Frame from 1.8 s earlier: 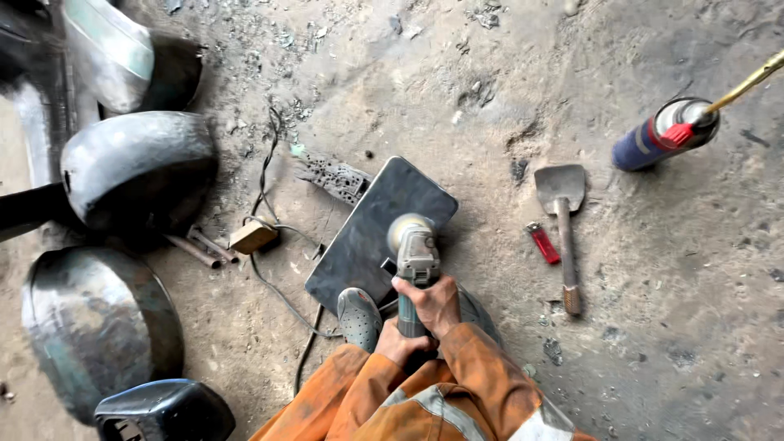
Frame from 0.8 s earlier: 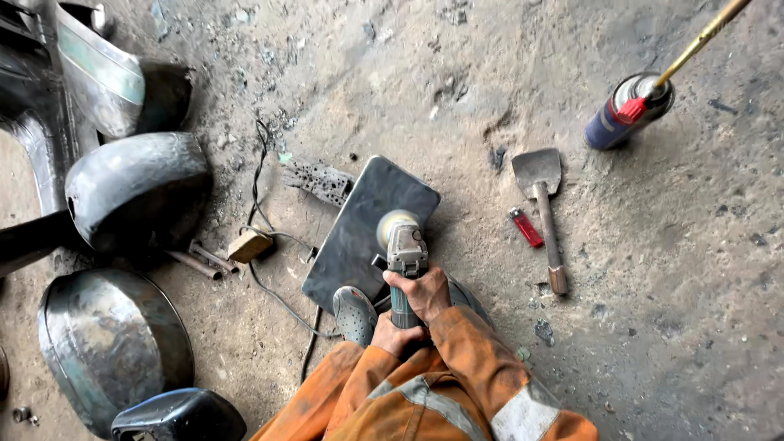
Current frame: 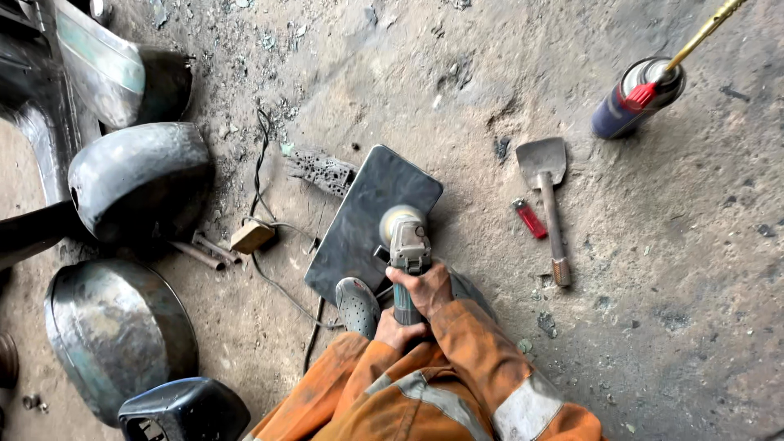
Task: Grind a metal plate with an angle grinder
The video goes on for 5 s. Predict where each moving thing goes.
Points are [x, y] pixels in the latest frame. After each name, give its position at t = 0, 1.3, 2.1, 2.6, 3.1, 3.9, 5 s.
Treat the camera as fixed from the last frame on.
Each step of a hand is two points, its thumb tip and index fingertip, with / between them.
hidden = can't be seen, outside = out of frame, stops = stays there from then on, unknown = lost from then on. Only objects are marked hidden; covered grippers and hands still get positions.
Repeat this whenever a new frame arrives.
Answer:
angle grinder: [409, 265] [396, 280] [399, 278] [395, 279] [393, 277] [399, 283] [429, 243]
left hand: [428, 332]/[418, 322] [419, 341]/[407, 334] [445, 327]/[433, 319] [435, 333]/[425, 330] [432, 339]/[420, 333] [405, 368]/[394, 359] [462, 304]/[452, 298]
right hand: [390, 271]/[403, 278] [381, 286]/[399, 274] [373, 286]/[393, 278] [373, 292]/[393, 284] [370, 287]/[391, 280] [376, 291]/[394, 287] [403, 254]/[430, 247]

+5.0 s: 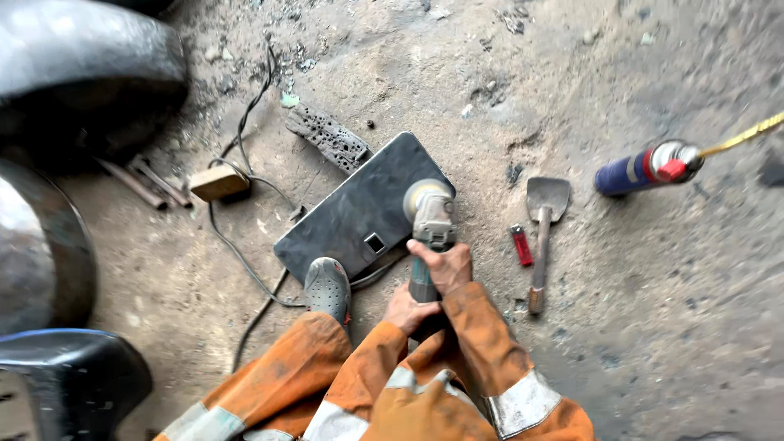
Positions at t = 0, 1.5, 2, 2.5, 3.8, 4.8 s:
angle grinder: [430, 241] [434, 220] [436, 211] [418, 199] [406, 211] [420, 236]
left hand: [445, 307]/[432, 299] [461, 263]/[460, 251] [459, 260]/[457, 252] [449, 246]/[448, 242] [443, 253]/[441, 249] [450, 283]/[446, 275]
right hand: [408, 245]/[431, 245] [409, 223]/[434, 213] [412, 213]/[433, 205] [398, 201]/[419, 194] [380, 221]/[402, 210] [394, 239]/[418, 230]

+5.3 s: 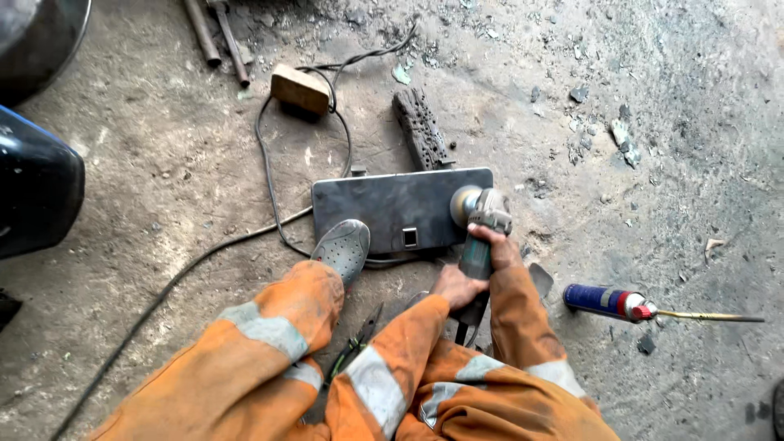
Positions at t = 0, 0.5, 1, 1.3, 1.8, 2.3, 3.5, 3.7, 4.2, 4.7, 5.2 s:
angle grinder: [483, 236] [442, 237] [401, 224] [427, 232] [428, 251] [441, 262] [457, 261] [456, 224] [459, 244] [491, 202] [442, 252]
left hand: [494, 283]/[483, 277] [462, 285]/[454, 282] [412, 275]/[406, 271] [420, 284]/[409, 277] [399, 310]/[394, 302] [421, 317]/[409, 308] [426, 312]/[418, 298] [417, 282]/[420, 269] [429, 295]/[426, 281] [462, 255]/[449, 244] [427, 308]/[414, 299]
right hand: [462, 225]/[476, 233] [427, 239]/[440, 240] [391, 221]/[403, 220] [414, 234]/[419, 234] [433, 246]/[436, 254] [449, 255]/[445, 261] [463, 242]/[461, 262] [468, 217]/[467, 228] [462, 234]/[467, 243] [506, 189]/[498, 204] [447, 260]/[450, 259]

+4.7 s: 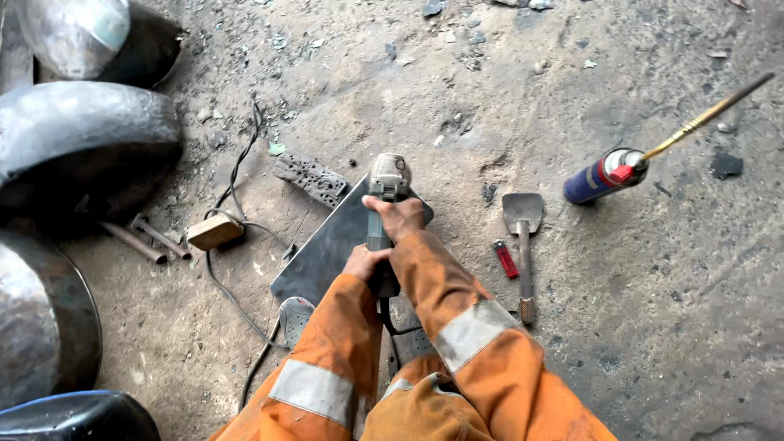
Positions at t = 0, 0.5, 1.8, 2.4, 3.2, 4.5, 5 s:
angle grinder: [386, 205] [373, 283] [495, 262] [456, 276] [358, 324] [364, 313] [373, 299]
rectangular metal plate: [350, 245] [350, 245] [355, 243] [310, 203] [342, 218] [335, 220] [336, 220]
left hand: [407, 262]/[396, 258] [407, 331]/[396, 329] [336, 325]/[302, 282] [278, 306]/[276, 281] [316, 320]/[296, 285] [297, 324]/[293, 286] [298, 325]/[293, 286]
right hand: [365, 199]/[389, 204] [354, 301]/[381, 285] [481, 267]/[489, 250] [444, 296]/[452, 275] [352, 349]/[357, 312] [343, 342]/[363, 306] [353, 324]/[375, 295]

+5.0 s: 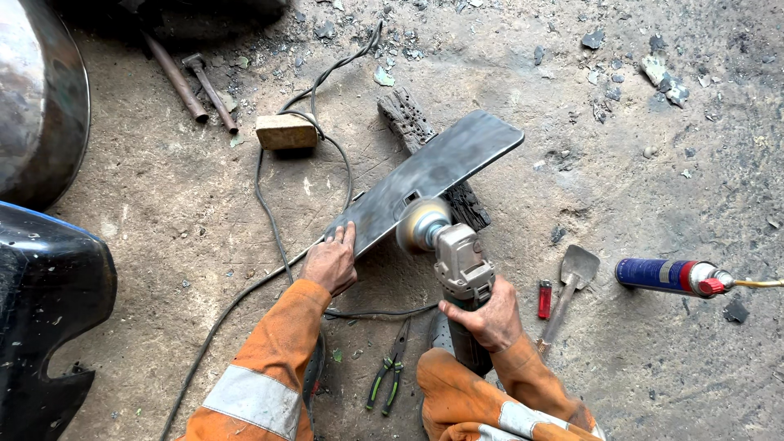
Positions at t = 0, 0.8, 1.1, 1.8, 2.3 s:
angle grinder: [466, 285] [468, 284] [468, 284] [516, 256] [476, 289]
right hand: [439, 300]/[462, 281] [441, 303]/[463, 280] [444, 297]/[470, 277] [484, 263]/[505, 248] [448, 306]/[466, 283]

